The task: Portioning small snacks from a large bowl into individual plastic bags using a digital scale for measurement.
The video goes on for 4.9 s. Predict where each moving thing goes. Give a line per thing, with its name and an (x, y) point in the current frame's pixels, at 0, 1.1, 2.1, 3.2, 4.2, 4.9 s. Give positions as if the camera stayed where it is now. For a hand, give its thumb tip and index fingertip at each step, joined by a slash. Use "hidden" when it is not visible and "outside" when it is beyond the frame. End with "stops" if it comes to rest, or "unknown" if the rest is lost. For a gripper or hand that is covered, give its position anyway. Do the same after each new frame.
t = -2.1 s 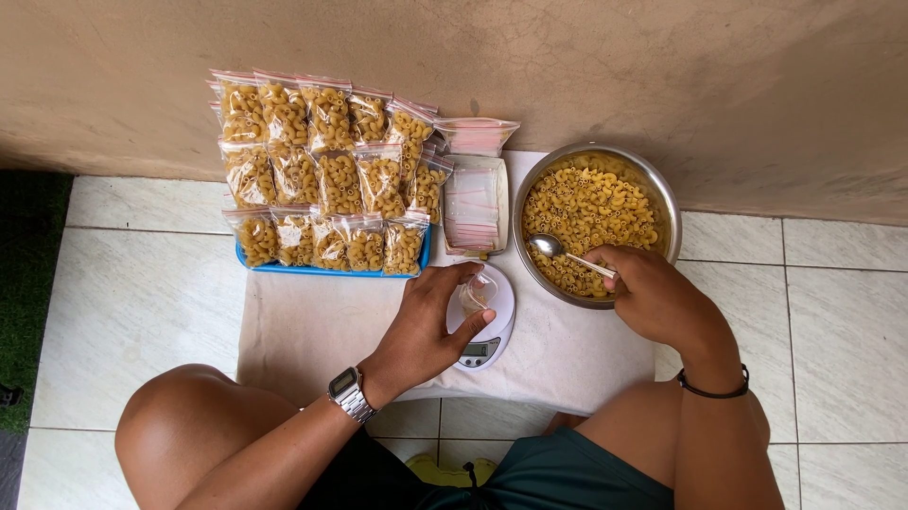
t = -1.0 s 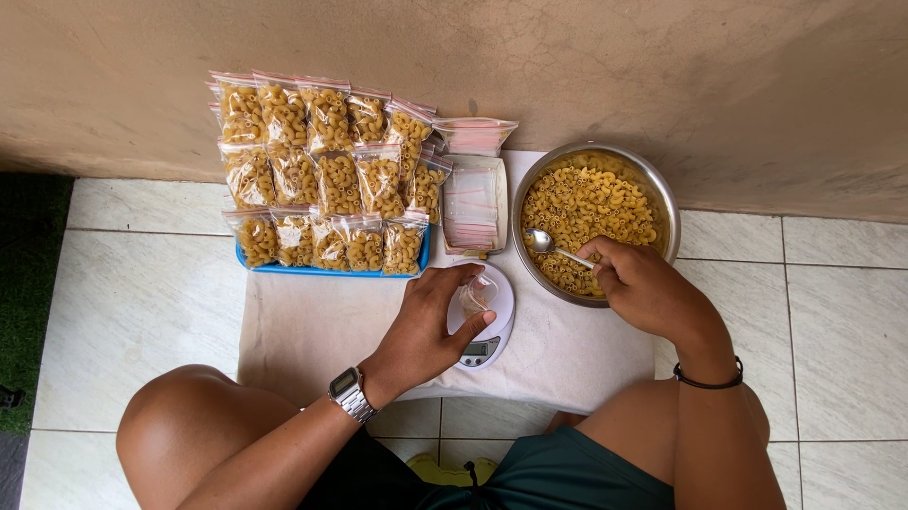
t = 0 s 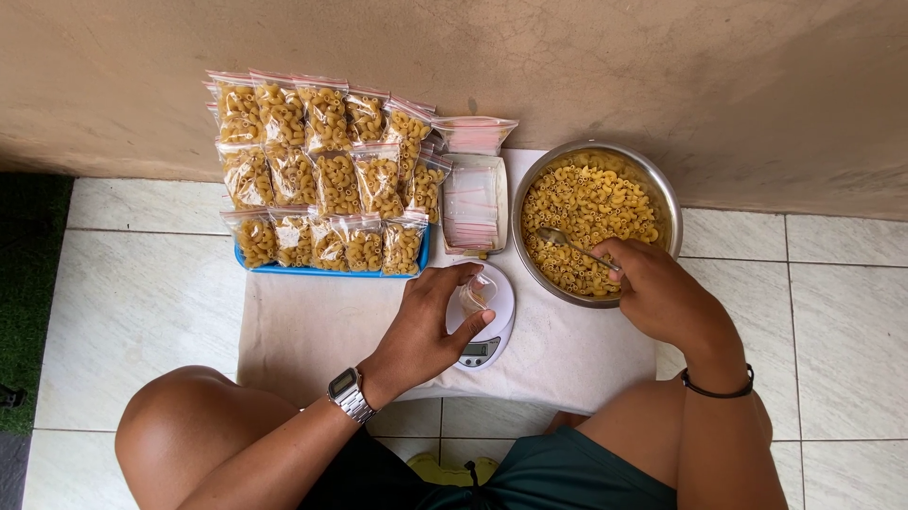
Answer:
metal spoon: (585, 254) (572, 255) (544, 283) (572, 251) (573, 249) (557, 254)
right hand: (623, 274)/(594, 258) (601, 274)/(574, 255) (583, 293)/(546, 284) (609, 274)/(576, 252) (615, 267)/(584, 250) (599, 278)/(564, 256)

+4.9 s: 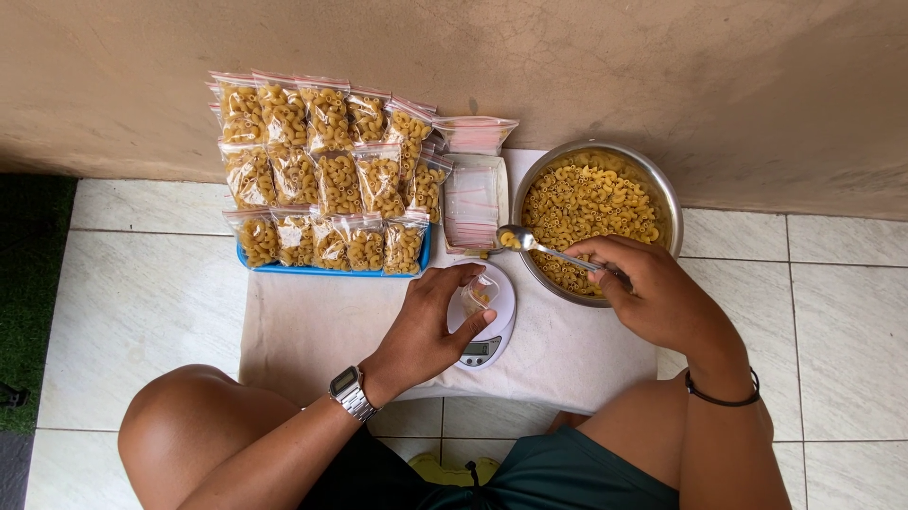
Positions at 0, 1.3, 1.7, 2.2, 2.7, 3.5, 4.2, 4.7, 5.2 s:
metal spoon: (559, 254) (575, 250) (548, 279) (584, 256) (576, 262) (579, 256) (551, 271) (583, 258) (580, 256)
right hand: (601, 277)/(566, 256) (617, 269)/(584, 256) (589, 292)/(551, 277) (623, 281)/(592, 259) (619, 281)/(584, 267) (623, 273)/(591, 265) (593, 287)/(560, 270) (626, 286)/(591, 262) (619, 274)/(588, 265)

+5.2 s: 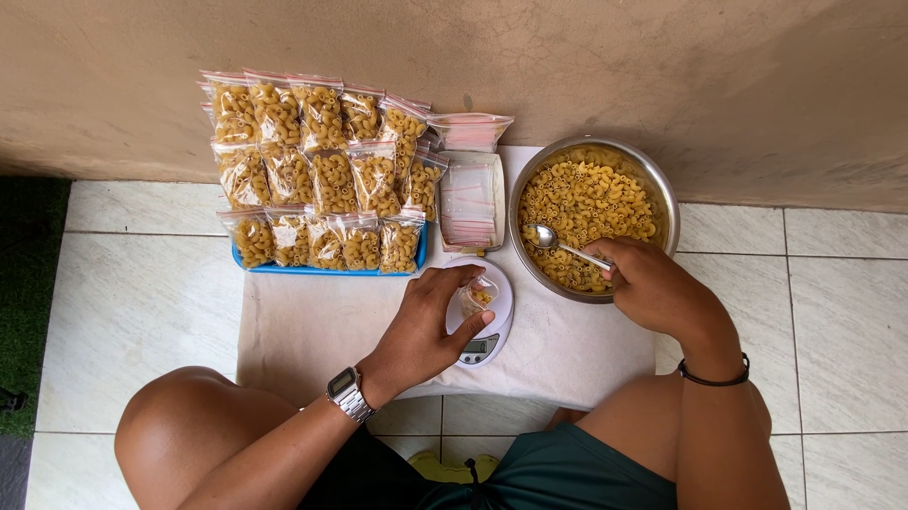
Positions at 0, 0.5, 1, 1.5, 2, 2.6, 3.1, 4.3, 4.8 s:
metal spoon: (577, 252) (565, 249) (576, 240) (579, 254) (577, 247) (558, 252) (577, 252) (545, 270) (564, 243)
right hand: (616, 270)/(586, 261) (618, 270)/(580, 258) (625, 265)/(584, 243) (617, 275)/(585, 259) (623, 270)/(590, 261) (604, 271)/(563, 249) (619, 271)/(583, 258) (598, 283)/(556, 275) (608, 269)/(573, 243)

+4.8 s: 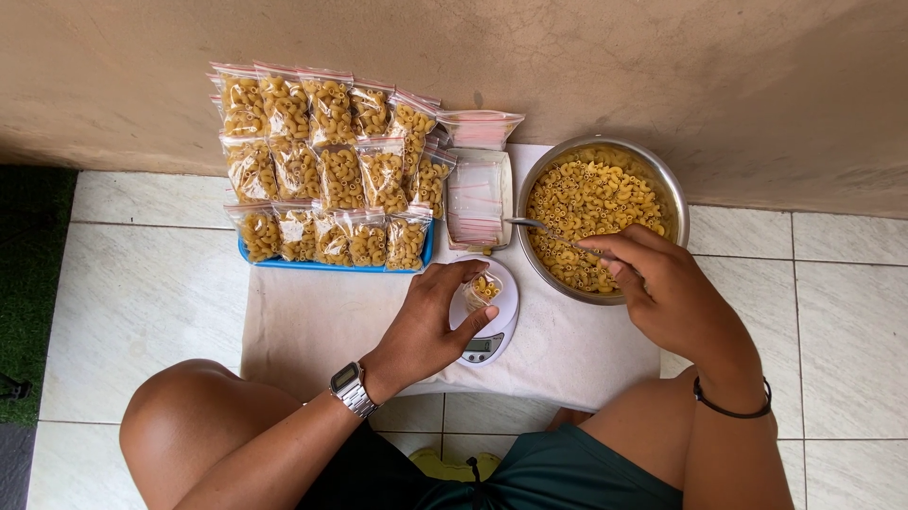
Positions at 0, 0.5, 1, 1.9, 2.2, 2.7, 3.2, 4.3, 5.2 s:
metal spoon: (570, 242) (582, 253) (581, 246) (583, 254) (580, 251) (557, 268) (584, 250) (582, 260) (582, 260)
small clear zip bag: (481, 290) (481, 292) (482, 292) (482, 291) (481, 292) (483, 291) (481, 291) (462, 290) (462, 285)
left hand: (492, 314)/(484, 267) (488, 314)/(486, 267) (489, 314)/(486, 269) (489, 314)/(487, 267) (489, 315)/(487, 268) (492, 315)/(486, 267) (487, 314)/(484, 267) (461, 312)/(466, 265) (468, 305)/(466, 258)
right hand: (614, 269)/(580, 243) (626, 275)/(590, 258) (627, 266)/(589, 254) (626, 275)/(587, 259) (623, 272)/(589, 259) (604, 286)/(568, 265) (626, 276)/(589, 251) (492, 279)/(495, 275) (480, 296)/(473, 286)

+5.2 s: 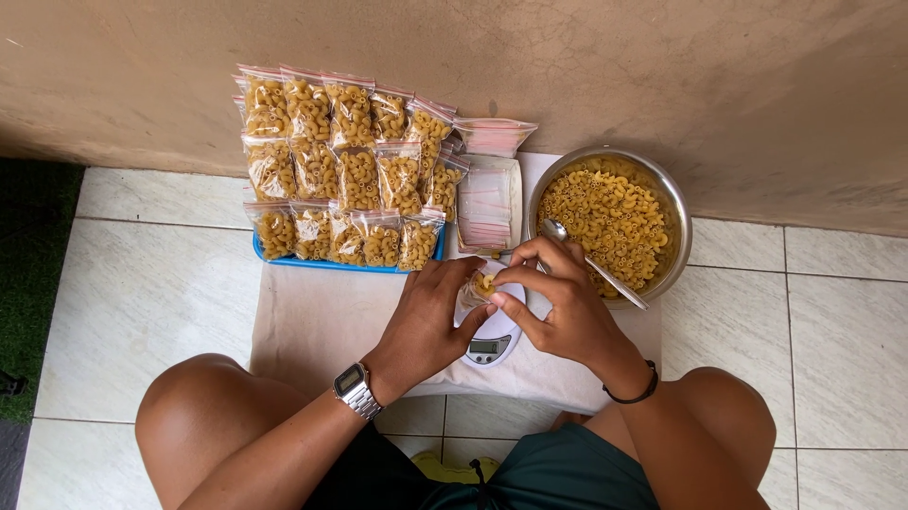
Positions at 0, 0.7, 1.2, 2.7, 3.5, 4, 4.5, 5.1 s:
small clear zip bag: (480, 288) (494, 295) (487, 293) (487, 309) (490, 300) (488, 293) (491, 286) (490, 299)
left hand: (485, 308)/(483, 261) (481, 285)/(481, 278) (477, 283)/(482, 287) (482, 300)/(483, 306) (502, 303)/(500, 272) (493, 313)/(493, 290) (484, 301)/(472, 283) (480, 299)/(474, 289)
right hand: (498, 298)/(492, 289) (523, 275)/(507, 280) (503, 289)/(495, 281) (500, 304)/(503, 310) (507, 287)/(508, 304) (497, 306)/(489, 272) (500, 301)/(500, 275) (499, 304)/(501, 293)

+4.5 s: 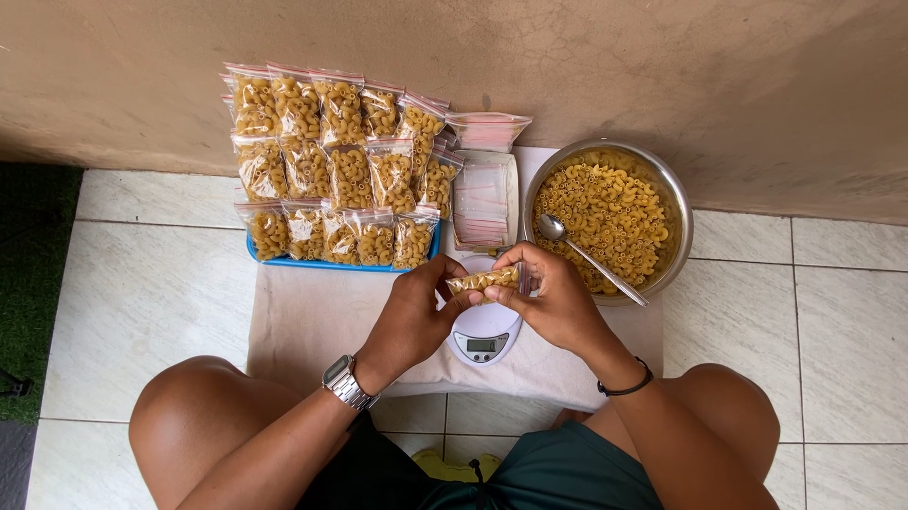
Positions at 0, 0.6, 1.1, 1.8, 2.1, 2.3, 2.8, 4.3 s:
left hand: (477, 298)/(465, 280) (473, 295)/(468, 285) (476, 290)/(464, 254) (485, 298)/(486, 268) (488, 299)/(490, 271) (483, 294)/(487, 270) (486, 284)/(484, 261) (495, 303)/(488, 281)
right hand: (493, 297)/(493, 270) (493, 300)/(495, 289) (500, 280)/(496, 259) (516, 275)/(511, 251) (528, 262)/(525, 240) (538, 255)/(535, 233) (524, 272)/(514, 271) (520, 268)/(511, 257)

